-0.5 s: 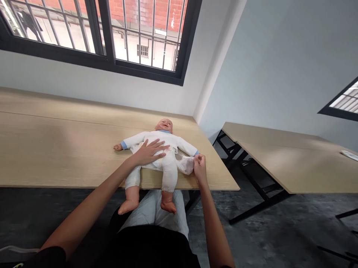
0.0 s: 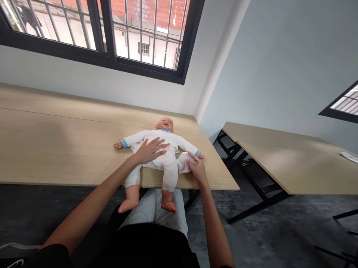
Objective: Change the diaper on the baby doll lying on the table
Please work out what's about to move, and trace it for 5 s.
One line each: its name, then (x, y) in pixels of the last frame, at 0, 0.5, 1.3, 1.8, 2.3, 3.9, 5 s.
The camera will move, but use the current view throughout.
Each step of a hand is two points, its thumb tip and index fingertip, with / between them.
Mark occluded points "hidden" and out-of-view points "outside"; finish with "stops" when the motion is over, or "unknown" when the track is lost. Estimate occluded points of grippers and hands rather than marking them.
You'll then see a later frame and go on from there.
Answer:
right hand: (186, 160)/(187, 154) (190, 159)/(192, 153) (188, 168)/(185, 162) (189, 157)/(189, 157) (190, 147)/(190, 149) (167, 141)/(167, 145) (164, 168)/(165, 151)

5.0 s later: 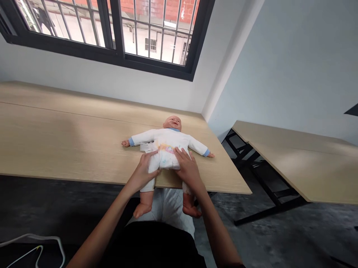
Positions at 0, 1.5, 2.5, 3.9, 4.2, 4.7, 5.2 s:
left hand: (158, 171)/(158, 153) (152, 159)/(154, 159) (147, 147)/(142, 142) (146, 150)/(144, 150) (146, 149)/(144, 150) (142, 148)/(141, 146) (147, 148)/(145, 148)
right hand: (172, 168)/(172, 151) (165, 143)/(167, 143) (151, 145)/(149, 144) (152, 142)/(154, 143) (157, 139)/(157, 141) (160, 141)/(160, 142) (159, 142)/(156, 140)

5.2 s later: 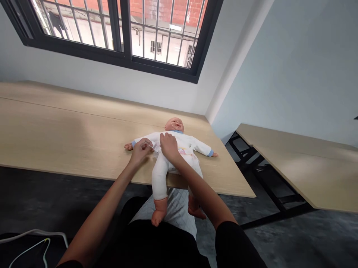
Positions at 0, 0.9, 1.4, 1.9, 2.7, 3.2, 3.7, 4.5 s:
left hand: (153, 147)/(151, 147) (160, 150)/(155, 149) (160, 153)/(154, 148) (157, 150)/(156, 150) (146, 141)/(146, 148) (169, 152)/(165, 155) (171, 151)/(167, 150) (171, 152)/(172, 153)
right hand: (164, 142)/(161, 140) (157, 155)/(159, 147) (158, 154)/(160, 146) (159, 154)/(160, 147) (165, 150)/(168, 140) (166, 154)/(168, 137) (170, 151)/(172, 133) (170, 152)/(165, 138)

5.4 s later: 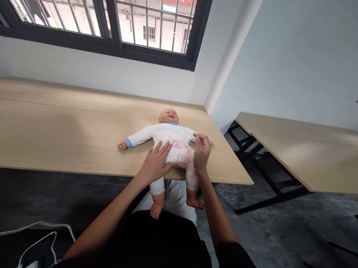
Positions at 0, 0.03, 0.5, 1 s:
white patterned diaper: (175, 153) (175, 153) (175, 152) (175, 145)
left hand: (176, 162)/(174, 145) (177, 163)/(175, 146) (163, 163)/(178, 146) (169, 150)/(175, 137)
right hand: (199, 137)/(194, 136) (201, 137)/(196, 137) (194, 148)/(192, 149) (195, 147)/(192, 150)

